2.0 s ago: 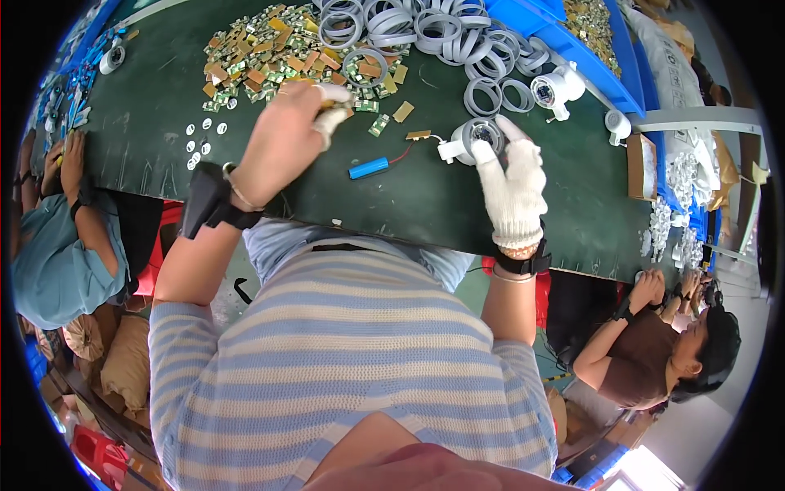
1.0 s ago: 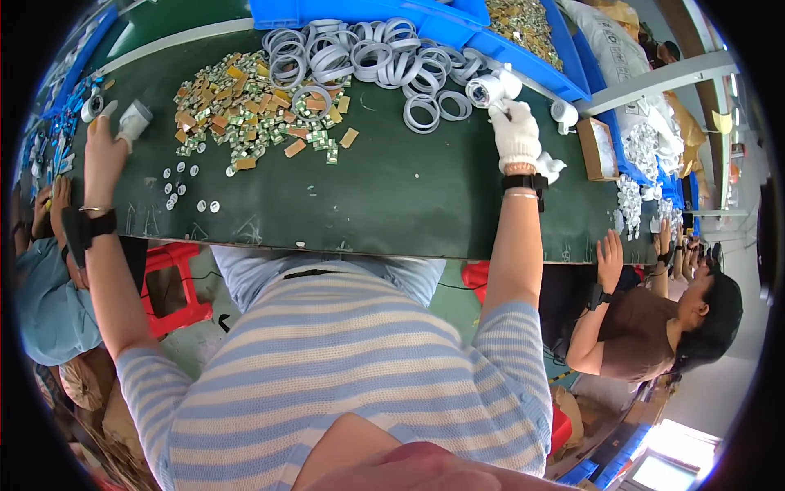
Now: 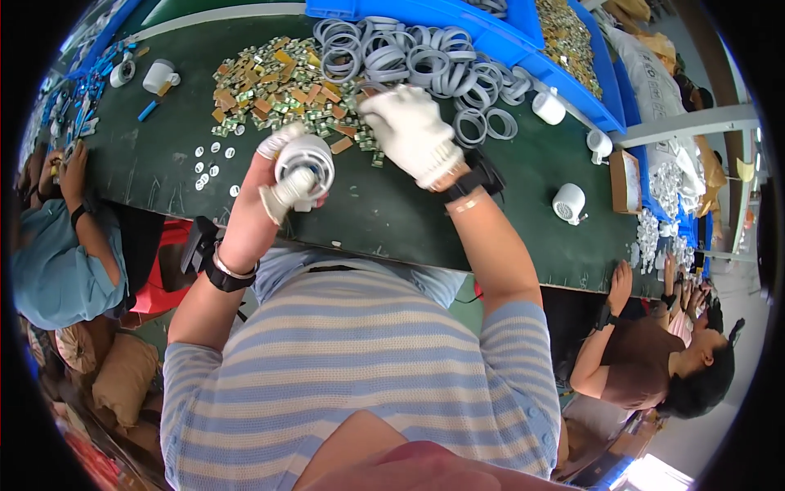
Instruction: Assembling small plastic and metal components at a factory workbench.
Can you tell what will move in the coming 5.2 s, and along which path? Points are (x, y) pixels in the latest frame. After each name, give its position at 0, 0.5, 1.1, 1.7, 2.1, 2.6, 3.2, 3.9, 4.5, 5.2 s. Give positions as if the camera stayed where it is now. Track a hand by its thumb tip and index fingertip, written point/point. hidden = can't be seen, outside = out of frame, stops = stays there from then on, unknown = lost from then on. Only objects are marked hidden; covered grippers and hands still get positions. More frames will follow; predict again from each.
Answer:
white plastic housing: (304, 167) (348, 193) (364, 208) (359, 168) (380, 186) (380, 190) (394, 221) (443, 188) (420, 217) (410, 214)
grey plastic ring: (365, 98) (391, 172) (403, 209) (412, 206) (387, 210) (388, 210) (396, 231) (447, 182) (431, 192) (404, 207)
small green circuit board: hidden hidden hidden hidden hidden hidden hidden (348, 161) (383, 218) (385, 223)
left hand: (301, 174)/(298, 130) (337, 223)/(375, 182) (333, 236)/(390, 205) (355, 179)/(359, 130) (375, 246)/(370, 150) (379, 247)/(372, 155) (404, 264)/(424, 206) (355, 170)/(358, 159) (374, 231)/(386, 210) (373, 233)/(379, 215)
right hand: (374, 118)/(370, 110) (421, 200)/(431, 170) (440, 179)/(424, 171) (430, 231)/(431, 199) (413, 227)/(412, 198) (413, 226)/(411, 200) (384, 228)/(405, 188) (416, 217)/(420, 204) (399, 224)/(405, 219) (402, 227)/(405, 221)

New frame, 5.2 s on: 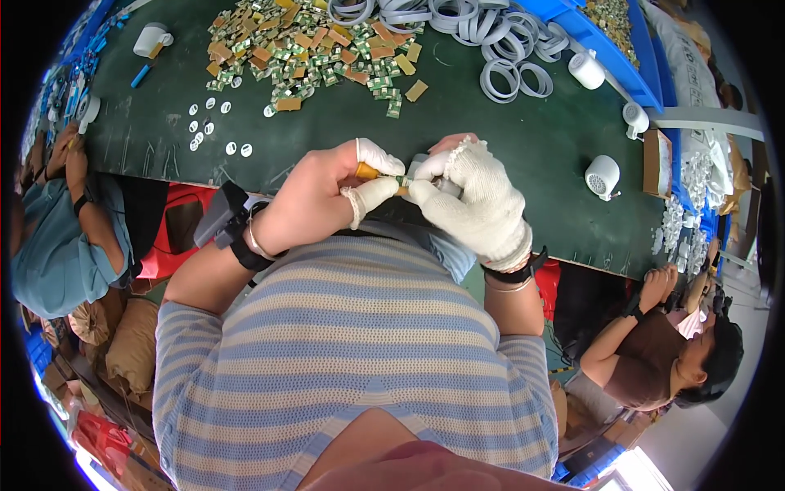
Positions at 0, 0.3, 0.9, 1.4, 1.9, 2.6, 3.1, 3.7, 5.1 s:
white plastic housing: (433, 177) (427, 174) (415, 174) (137, 62) (117, 99) stops
white plastic housing: (602, 176) (602, 176) (602, 176) (608, 174) (383, 121) (370, 195) (358, 163) (360, 160) (402, 179)
grey plastic ring: (426, 167) (419, 164) (234, 87) (133, 65) (122, 95) stops
grey plastic ring: hidden hidden hidden hidden hidden (447, 185) (413, 147) (416, 134) (416, 193)
left hand: (386, 194)/(395, 173) (381, 184)/(386, 169) (374, 202)/(381, 183) (149, 81)/(132, 52) (358, 105)/(360, 79) (362, 230)/(417, 154) (336, 189)/(391, 146) (344, 190)/(394, 138) (410, 232)/(429, 161)
right hand: (421, 188)/(425, 181) (417, 189)/(416, 178) (400, 204)/(408, 193) (599, 162)/(632, 166) (402, 194)/(411, 131) (481, 170)/(468, 164) (429, 204)/(430, 171) (429, 189)/(422, 157) (382, 204)/(414, 142)

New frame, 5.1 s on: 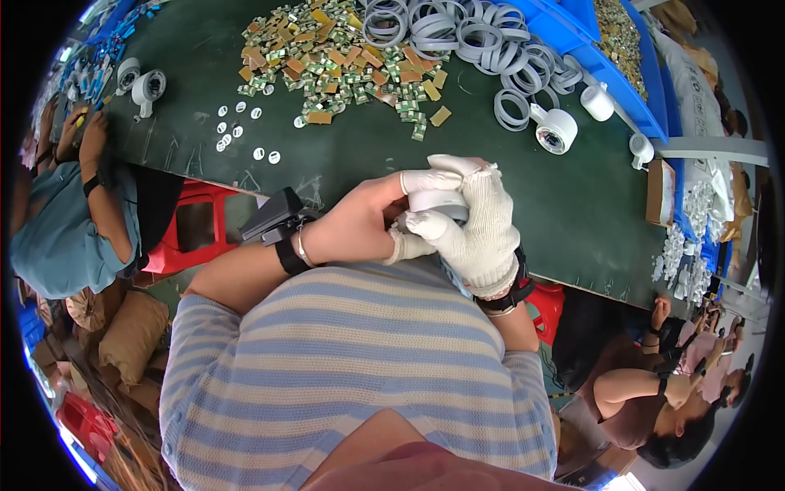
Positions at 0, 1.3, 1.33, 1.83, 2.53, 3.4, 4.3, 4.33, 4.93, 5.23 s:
white plastic housing: (434, 200) (471, 184) (458, 193) (448, 202) (446, 204) (211, 106) (144, 26) stops
white plastic housing: (554, 130) (554, 130) (554, 130) (554, 130) (554, 130) (554, 130) (389, 171) (386, 170) (391, 187) (399, 220)
grey plastic ring: (438, 214) (479, 169) (465, 176) (441, 189) (433, 192) (218, 93) (143, 30) stops
grey plastic ring: (542, 101) (542, 101) (542, 101) (542, 101) (542, 101) (542, 101) (551, 103) (551, 106) (448, 177) (456, 225)
small green circuit board: hidden (345, 129) (361, 139) (415, 197) (414, 209) hidden hidden hidden hidden hidden
left hand: (429, 249)/(451, 185) (334, 128)/(338, 116) (347, 138)/(352, 126) (398, 203)/(415, 188) (401, 216)/(406, 199) (181, 91)/(175, 70) (402, 209)/(404, 134) (398, 208)/(400, 132) (370, 209)/(429, 178) (371, 234)/(423, 208)
right hand: (407, 222)/(440, 166) (472, 198)/(477, 188) (465, 199)/(470, 189) (431, 208)/(435, 204) (430, 221)/(437, 208) (495, 162)/(502, 143) (548, 119)/(549, 111) (550, 121)/(552, 114) (477, 196)/(474, 170) (458, 194)/(440, 192)

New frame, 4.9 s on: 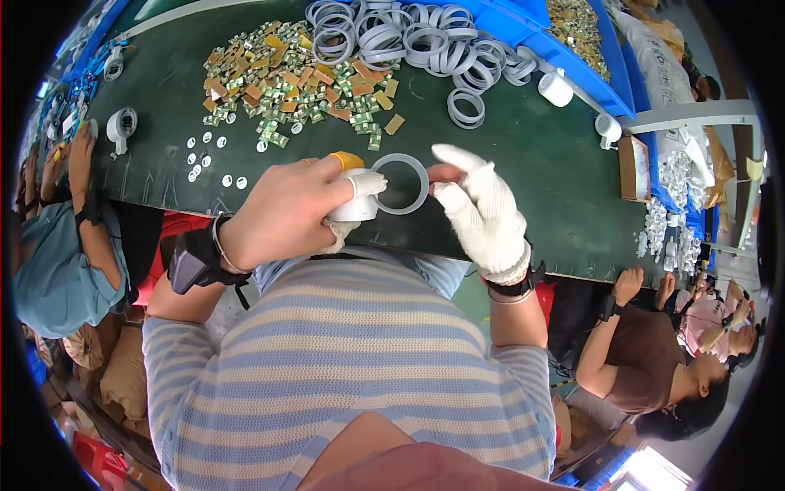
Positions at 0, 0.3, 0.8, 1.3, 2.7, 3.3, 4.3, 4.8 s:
white plastic housing: (353, 199) (365, 230) (356, 200) (370, 167) (392, 210) (462, 175) (416, 213) (410, 211)
grey plastic ring: (399, 183) (414, 228) (395, 173) (377, 194) (392, 225) (468, 170) (406, 202) (402, 203)
left hand: (333, 223)/(384, 186) (338, 246)/(384, 215) (332, 230)/(374, 181) (363, 223)/(361, 132) (392, 257)/(410, 192) (385, 126)/(391, 109) (376, 220)/(387, 202) (373, 229)/(375, 211)
right hand: (433, 197)/(427, 172) (414, 198)/(398, 198) (413, 218)/(411, 191) (405, 210)/(407, 188) (376, 232)/(394, 173) (464, 145)/(479, 135) (400, 227)/(403, 221) (395, 232)/(402, 221)

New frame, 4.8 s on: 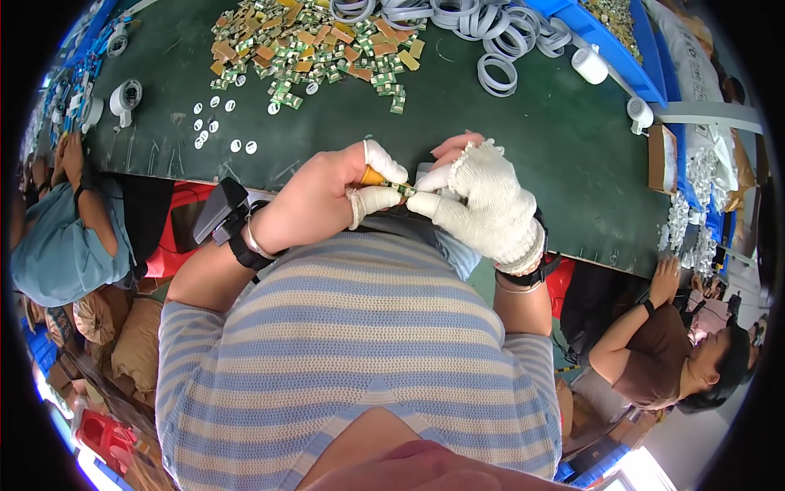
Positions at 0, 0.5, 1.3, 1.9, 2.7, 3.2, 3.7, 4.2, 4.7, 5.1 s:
white plastic housing: (435, 182) (433, 184) (82, 112) stops
white plastic housing: (640, 113) (640, 113) (638, 107) (634, 98) (379, 148) (331, 155) (358, 171) (372, 114) (385, 136) (387, 140)
grey plastic ring: (428, 172) hidden hidden hidden (78, 119) stops
grey plastic ring: (497, 75) (497, 75) (497, 75) (497, 75) (497, 70) (463, 104) (421, 153) (410, 166) (403, 167) (400, 172)
left hand: (393, 199)/(397, 180) (393, 204)/(397, 191) (255, 139)/(243, 94) (386, 188)/(400, 155) (372, 133)/(398, 118) (352, 160)/(352, 103) (358, 199)/(391, 155) (355, 137)/(374, 87) (394, 212)/(380, 94) (391, 213)/(378, 96)
right hand: (417, 204)/(427, 192) (417, 207)/(420, 195) (638, 100)/(644, 107) (620, 88)/(644, 105) (474, 90)/(496, 70) (517, 106)/(496, 72) (454, 116)/(425, 98) (452, 168)/(444, 148) (445, 170)/(435, 152) (441, 174)/(432, 153)

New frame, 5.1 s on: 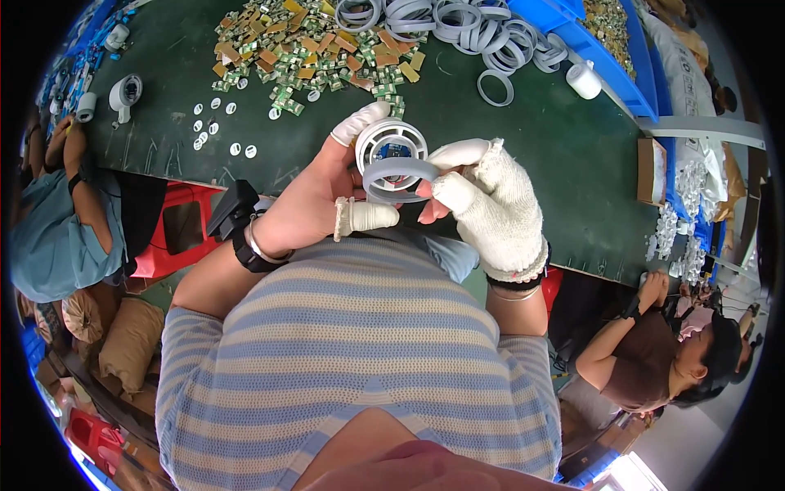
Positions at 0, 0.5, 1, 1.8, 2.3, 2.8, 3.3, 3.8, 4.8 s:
white plastic housing: (391, 150) (424, 126) (431, 188) (486, 149) (444, 174) (439, 178) (434, 178) (165, 48) hidden
grey plastic ring: (401, 180) (434, 135) (435, 196) (492, 141) (435, 162) (428, 167) (280, 83) (172, 44) hidden
small green circuit board: hidden hidden hidden (395, 119) (413, 169) (409, 179) (413, 187) hidden hidden
left hand: (389, 220)/(380, 105) (426, 181)/(435, 91) (427, 230)/(449, 163) (396, 133)/(391, 112) (394, 175)/(405, 158) (396, 188)/(403, 169) (401, 195)/(404, 180) (161, 59)/(155, 34) unknown
right hand: (440, 184)/(431, 164) (445, 135)/(451, 96) (422, 186)/(433, 150) (463, 170)/(466, 168) (430, 181)/(435, 176) (427, 193)/(431, 182) (421, 196)/(428, 182) (574, 92)/(572, 78) (570, 74)/(589, 70)

